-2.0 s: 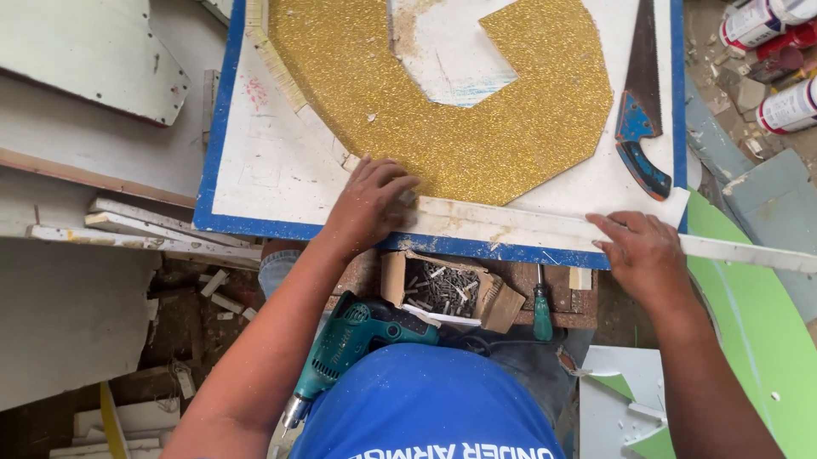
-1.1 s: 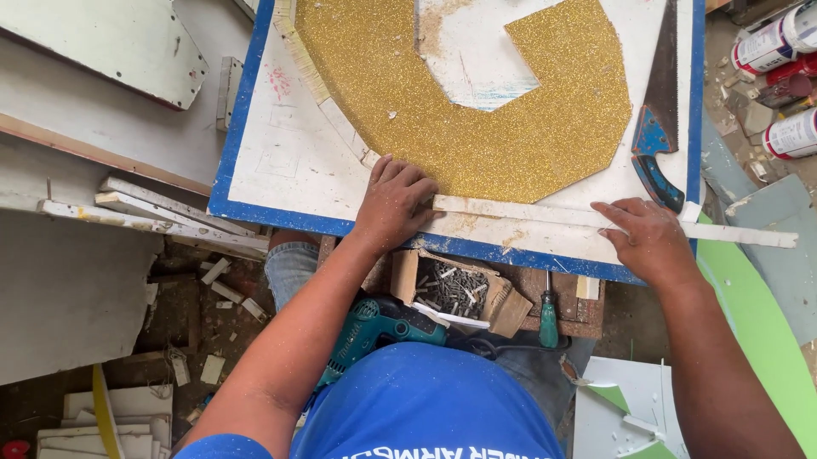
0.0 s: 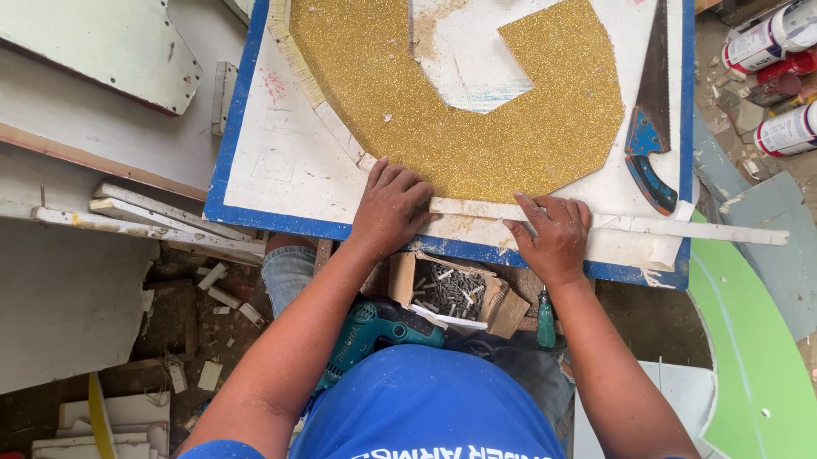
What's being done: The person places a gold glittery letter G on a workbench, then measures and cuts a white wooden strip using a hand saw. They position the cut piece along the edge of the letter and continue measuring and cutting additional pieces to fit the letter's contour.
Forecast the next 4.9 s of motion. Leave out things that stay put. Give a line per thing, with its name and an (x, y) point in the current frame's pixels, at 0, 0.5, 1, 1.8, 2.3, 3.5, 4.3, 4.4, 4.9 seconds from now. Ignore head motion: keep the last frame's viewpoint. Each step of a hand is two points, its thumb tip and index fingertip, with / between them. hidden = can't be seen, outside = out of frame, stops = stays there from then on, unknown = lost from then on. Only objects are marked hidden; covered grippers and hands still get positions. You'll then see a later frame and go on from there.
left hand: (437, 217)/(430, 197) (372, 189)/(386, 155) (356, 166)/(366, 155) (379, 185)/(378, 164) (434, 219)/(421, 202) (431, 218)/(428, 197) (431, 218)/(427, 198) (431, 218)/(428, 197) (433, 224)/(430, 198)

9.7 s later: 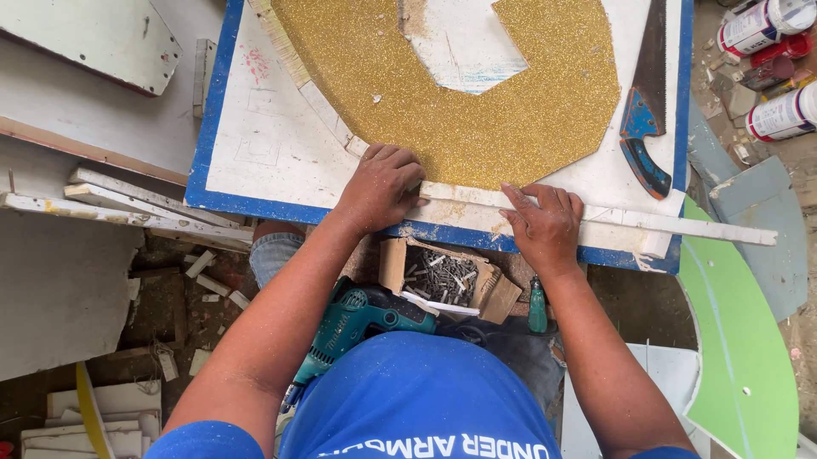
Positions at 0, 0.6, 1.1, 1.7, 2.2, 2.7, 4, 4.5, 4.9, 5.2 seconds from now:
long white wooden strip: (599, 214) (599, 214) (599, 214) (598, 214) (599, 213) (600, 213) (214, 227) (296, 204) (316, 220) (310, 225)
small white block: (663, 224) (663, 224) (663, 224) (663, 224) (663, 224) (663, 224) (652, 151) (661, 218) (493, 168) (446, 140)
left hand: (426, 203)/(418, 182) (422, 185)/(424, 183) (429, 180)/(426, 181) (422, 190)/(423, 184) (420, 189)/(422, 183) (422, 184)/(423, 182) (405, 131)/(399, 125) (454, 148)/(431, 126) (452, 149)/(430, 141) (430, 136)/(404, 134)
right hand: (505, 209)/(502, 187) (505, 210)/(503, 186) (505, 210)/(503, 186) (505, 209)/(503, 186) (506, 208)/(503, 186) (509, 207)/(504, 185) (634, 162)/(658, 137) (649, 234)/(681, 225) (496, 190)/(511, 162) (447, 162)/(458, 132)

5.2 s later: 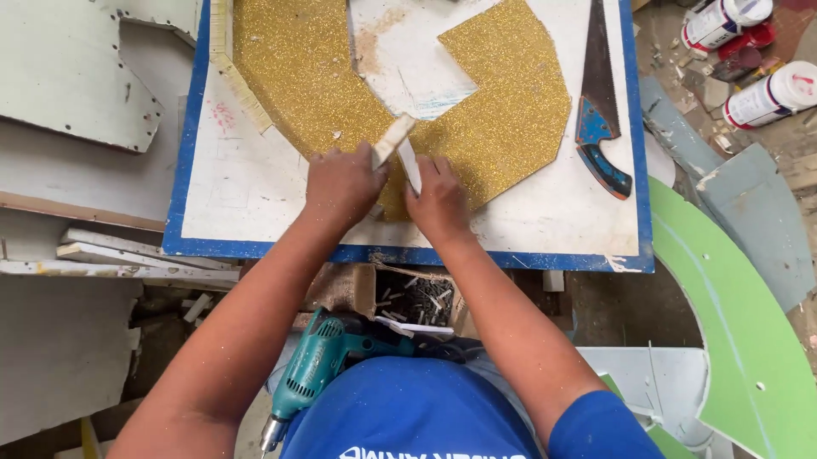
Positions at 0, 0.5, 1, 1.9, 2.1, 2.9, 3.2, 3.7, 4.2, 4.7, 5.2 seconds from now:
long white wooden strip: (281, 261) (282, 256) (282, 259) (250, 264) (256, 257) (251, 259) (254, 258) stops
hand saw with blue handle: (597, 97) (598, 99) (638, 116) (435, 182) (434, 183) (442, 202) (430, 168) (439, 195) (448, 216) (422, 130) (424, 146)
left hand: (387, 166)/(365, 166) (406, 155)/(378, 165) (403, 142)/(394, 167) (415, 141)/(393, 159) (416, 136)/(391, 164) (414, 134)/(391, 174) (414, 140)/(391, 168) (412, 137)/(391, 167) (417, 132)/(394, 176) (408, 132)/(391, 163) (413, 134)/(391, 166)
right hand: (411, 187)/(418, 158) (570, 166)/(597, 134) (606, 181)/(615, 174) (455, 268)/(464, 230) (448, 271)/(459, 231) (459, 296)/(469, 250) (445, 258)/(456, 218) (460, 291)/(467, 250) (470, 310)/(477, 265) (437, 224)/(446, 184) (441, 235)/(452, 200)

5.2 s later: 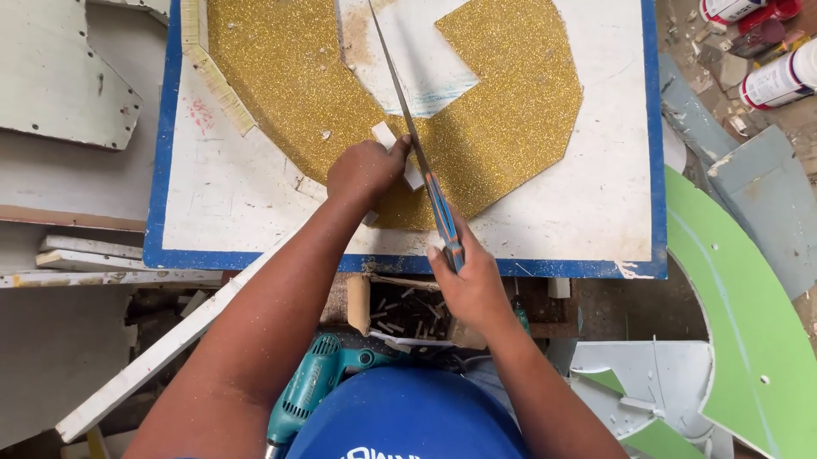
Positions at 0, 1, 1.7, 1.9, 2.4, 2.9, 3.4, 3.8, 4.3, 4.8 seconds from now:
long white wooden strip: (240, 282) (237, 287) (240, 285) (240, 285) (237, 289) (238, 289) (236, 291) (239, 290) (250, 294) (239, 300)
hand saw with blue handle: (419, 153) (436, 214) (430, 195) (414, 139) (418, 154) (436, 222) (438, 230) (405, 121) (432, 205) (437, 219)
left hand: (407, 139)/(385, 170) (405, 136)/(386, 171) (405, 136)/(386, 179) (404, 139)/(384, 169) (404, 137)/(386, 171) (403, 134)/(386, 175) (404, 136)/(385, 170) (402, 135)/(387, 170) (395, 124)/(384, 173) (399, 129)/(382, 177)
right hand: (438, 249)/(450, 209) (457, 312)/(465, 264) (445, 292)/(456, 249) (435, 242)/(447, 202) (440, 257)/(451, 215) (450, 317)/(460, 268) (447, 313)/(461, 268) (426, 221)/(438, 182) (452, 306)/(463, 267) (456, 331)/(477, 270)

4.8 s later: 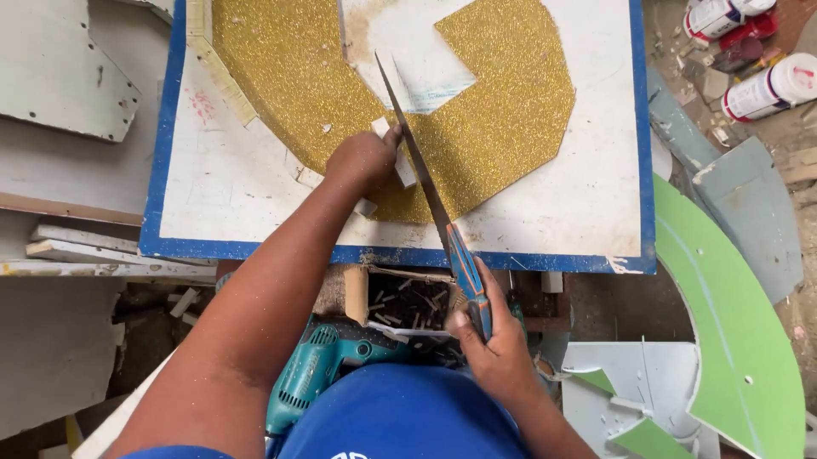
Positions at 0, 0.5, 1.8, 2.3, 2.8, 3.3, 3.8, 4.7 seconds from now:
hand saw with blue handle: (438, 208) (419, 159) (438, 190) (443, 213) (414, 128) (414, 130) (441, 219) (447, 232)
right hand: (456, 316)/(476, 259) (438, 257)/(454, 222) (458, 284)/(467, 255) (462, 313)/(479, 272) (439, 229)/(453, 198) (439, 231)/(453, 197) (462, 315)/(471, 273) (469, 335)/(481, 290)

